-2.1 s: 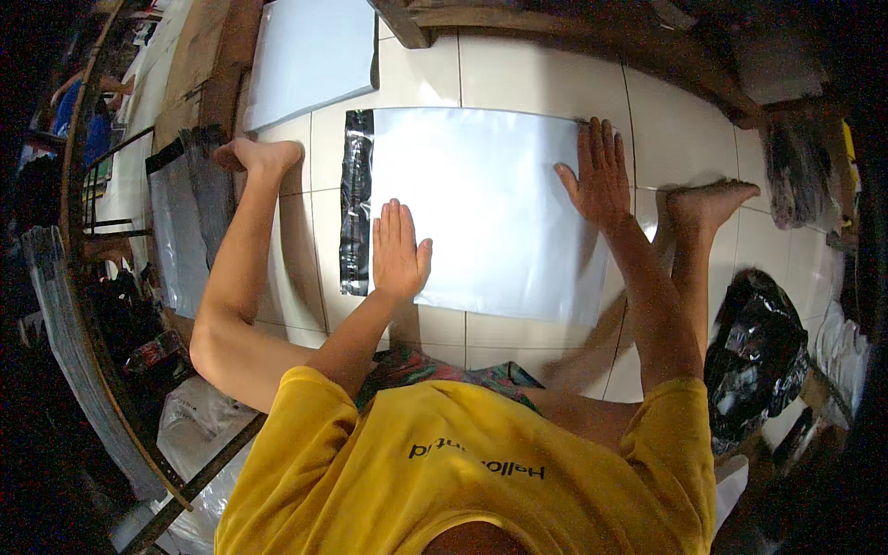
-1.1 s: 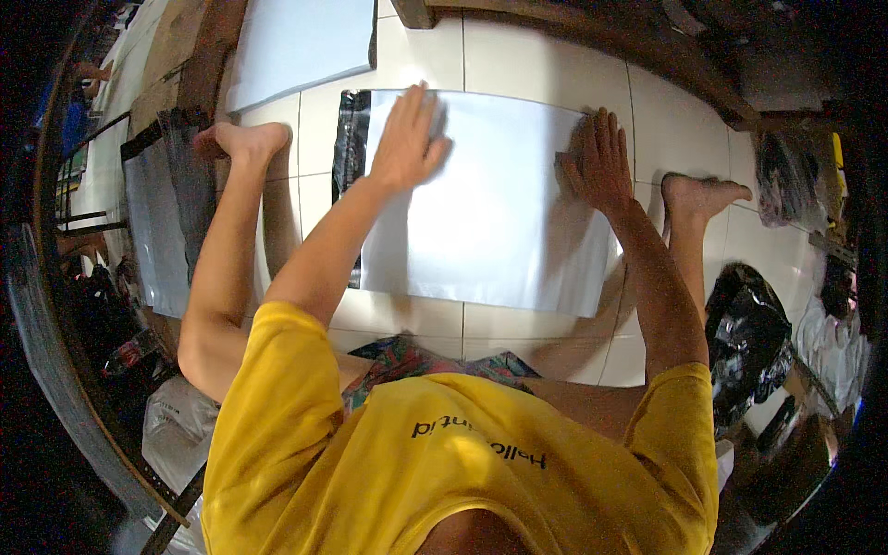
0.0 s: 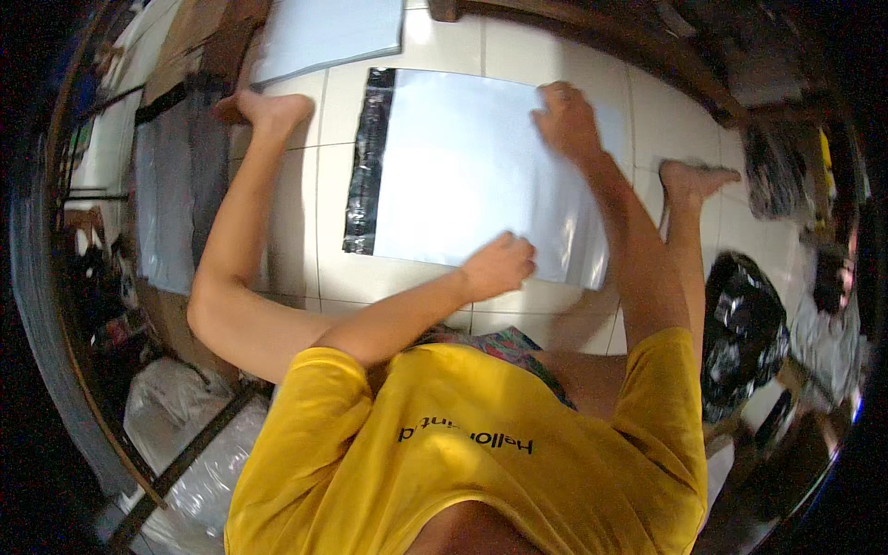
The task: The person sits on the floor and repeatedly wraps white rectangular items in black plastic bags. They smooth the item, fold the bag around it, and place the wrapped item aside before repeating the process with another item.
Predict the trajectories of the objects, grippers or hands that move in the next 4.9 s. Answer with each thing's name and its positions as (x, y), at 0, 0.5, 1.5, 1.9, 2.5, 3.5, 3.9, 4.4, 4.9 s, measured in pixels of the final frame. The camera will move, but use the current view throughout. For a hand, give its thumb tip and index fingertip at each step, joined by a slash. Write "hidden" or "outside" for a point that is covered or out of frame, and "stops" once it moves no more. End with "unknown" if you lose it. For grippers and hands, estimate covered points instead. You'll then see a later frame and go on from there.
stack of white mailer bags with black flaps: (481, 173) (481, 173) (481, 173) (480, 167) (486, 165) (493, 167) (497, 160) (492, 166) (490, 156)
left hand: (515, 288)/(519, 271) (543, 277)/(539, 271) (448, 261)/(451, 253) (434, 252)/(438, 243) (411, 240)/(418, 230) (378, 204)/(378, 173) (381, 200)/(380, 186) (416, 216)/(424, 185) (429, 165)/(434, 140)
right hand: (533, 115)/(542, 95) (549, 91)/(553, 90) (511, 269)/(501, 248) (517, 267)/(512, 252) (589, 272)/(585, 255) (582, 256)/(577, 222) (595, 241)/(600, 217) (602, 223)/(612, 199) (592, 192)/(609, 170)

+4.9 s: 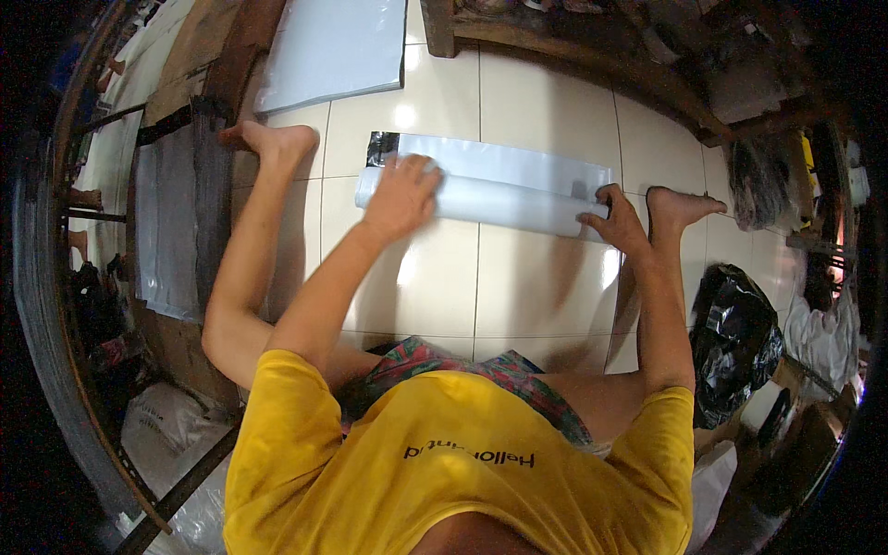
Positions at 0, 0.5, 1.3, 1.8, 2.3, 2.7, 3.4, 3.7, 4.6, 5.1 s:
stack of white mailer bags with black flaps: (487, 187) (473, 166) (474, 203) (590, 102) (732, 200) (601, 198) (626, 178) (617, 202) (624, 207) (639, 198)
left hand: (431, 197)/(436, 173) (462, 159)/(459, 132) (501, 208)/(474, 209) (539, 246)/(492, 159) (511, 264)/(500, 207) (513, 254)/(502, 192) (521, 237)/(501, 188) (531, 244)/(497, 190) stops
right hand: (583, 218)/(599, 195) (560, 192)/(565, 173) (483, 275)/(495, 234) (491, 243)/(521, 149) (554, 228)/(569, 147) (499, 268)/(506, 211) (524, 250)/(533, 199) (640, 237)/(656, 156) (595, 10)/(620, 17) unknown

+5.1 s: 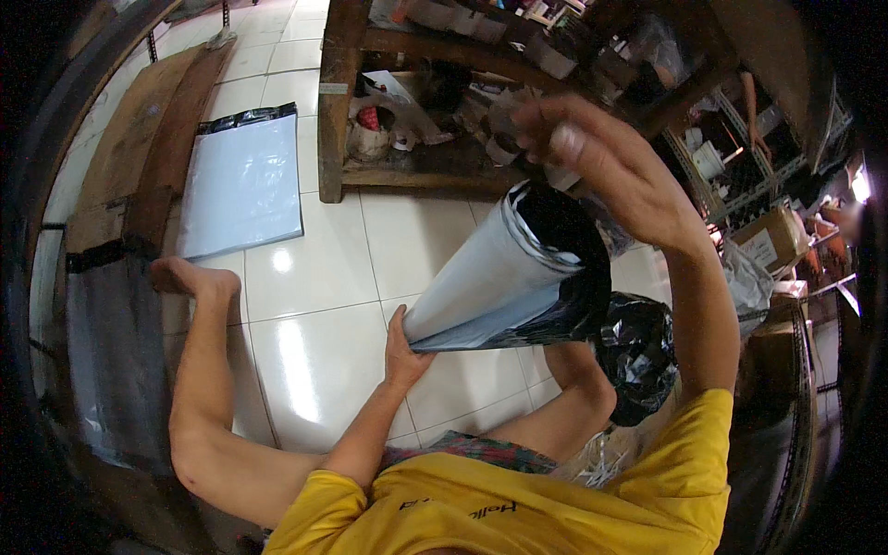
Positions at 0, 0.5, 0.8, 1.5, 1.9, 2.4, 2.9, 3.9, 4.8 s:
stack of white mailer bags with black flaps: (511, 277) (504, 279) (502, 295) (498, 278) (499, 283) (497, 277) (496, 275) (498, 290) (513, 236)
left hand: (439, 345)/(402, 304) (436, 344)/(403, 305) (434, 344)/(403, 306) (440, 338)/(395, 300) (438, 339)/(394, 301) (439, 333)/(393, 296) (433, 334)/(390, 295) (438, 336)/(393, 300) (450, 325)/(414, 283)
right hand: (554, 149)/(524, 129) (542, 208)/(536, 190) (565, 240)/(561, 229) (555, 228)/(521, 191) (566, 249)/(529, 212) (545, 233)/(505, 205) (539, 235)/(517, 223) (537, 235)/(499, 215) (559, 159)/(521, 123)

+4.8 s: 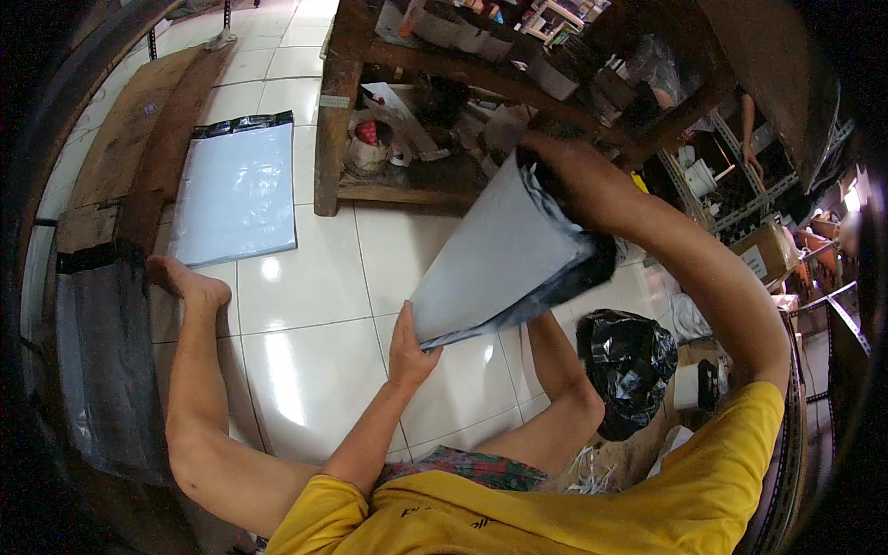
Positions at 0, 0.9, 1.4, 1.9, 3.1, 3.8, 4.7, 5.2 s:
stack of white mailer bags with black flaps: (506, 257) (516, 254) (512, 256) (506, 256) (499, 231) (503, 233) (510, 254) (510, 254)
left hand: (440, 342)/(405, 300) (451, 329)/(413, 295) (451, 326)/(410, 293) (445, 320)/(406, 287) (444, 310)/(402, 278) (445, 308)/(403, 273) stops
right hand: (556, 183)/(520, 145) (565, 197)/(534, 147) (548, 194)/(507, 149) (557, 199)/(515, 173) (541, 168)/(499, 143) (539, 156)/(517, 108) (544, 171)/(526, 152) (543, 176)/(530, 161)

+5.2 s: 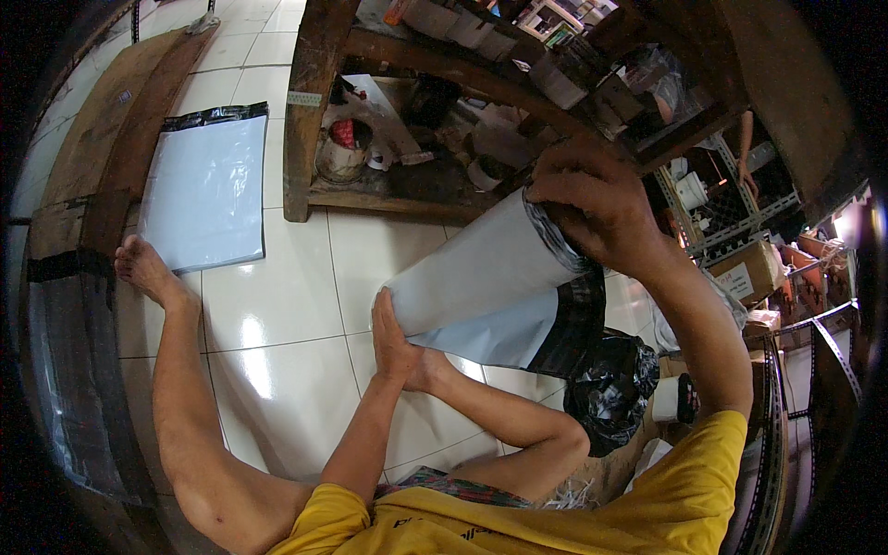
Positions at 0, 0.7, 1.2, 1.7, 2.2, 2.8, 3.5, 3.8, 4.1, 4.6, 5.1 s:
stack of white mailer bags with black flaps: (499, 284) (499, 290) (499, 285) (493, 271) (485, 245) (502, 266) (495, 255) (490, 238) (492, 236) (490, 246) (488, 249)
left hand: (418, 329)/(387, 290) (417, 332)/(385, 293) (422, 328)/(380, 284) (415, 319)/(379, 284) (423, 315)/(376, 278) (424, 320)/(383, 277) (424, 305)/(376, 273) (427, 310)/(396, 272) (424, 306)/(386, 272) stops
right hand: (549, 209)/(539, 193) (550, 216)/(542, 203) (573, 248)/(540, 216) (550, 212)/(506, 186) (511, 152)/(471, 108) (545, 193)/(511, 143) (550, 209)/(532, 142) (532, 165)/(518, 108) (519, 174)/(494, 105) (534, 203)/(524, 136) (532, 206)/(516, 138)

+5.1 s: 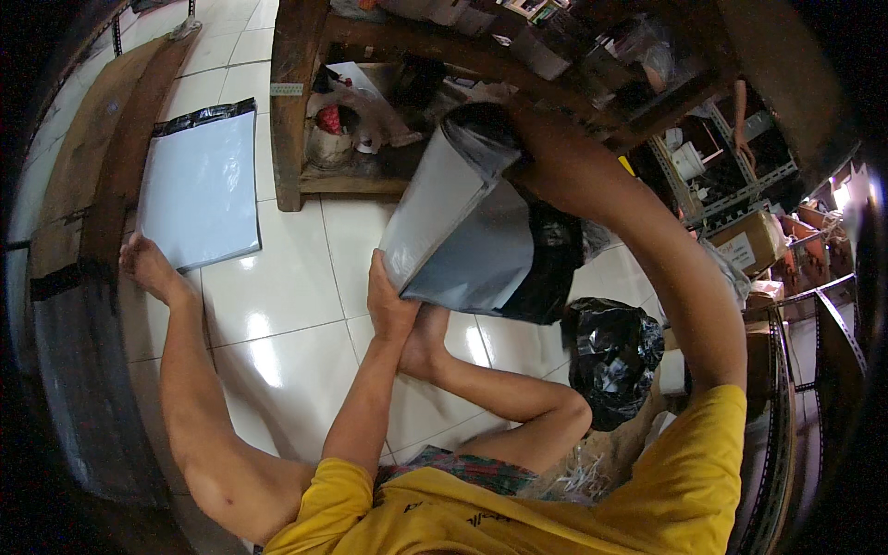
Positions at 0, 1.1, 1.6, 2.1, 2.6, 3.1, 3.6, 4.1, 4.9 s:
stack of white mailer bags with black flaps: (479, 222) (464, 283) (449, 278) (473, 268) (486, 302) (484, 273) (497, 257) (501, 259) (444, 237)
left hand: (417, 285)/(379, 250) (397, 331)/(363, 299) (407, 332)/(350, 305) (412, 344)/(384, 311) (415, 339)/(385, 305) (404, 330)/(374, 293) (425, 317)/(384, 285) (437, 335)/(385, 284) (393, 288)/(363, 258)
right hand: (517, 174)/(497, 108) (483, 190)/(456, 158) (459, 195)/(431, 142) (489, 170)/(454, 141) (446, 200)/(435, 154) (474, 185)/(471, 118) (669, 170)/(650, 102) (452, 306)/(499, 291) (454, 303)/(453, 296)

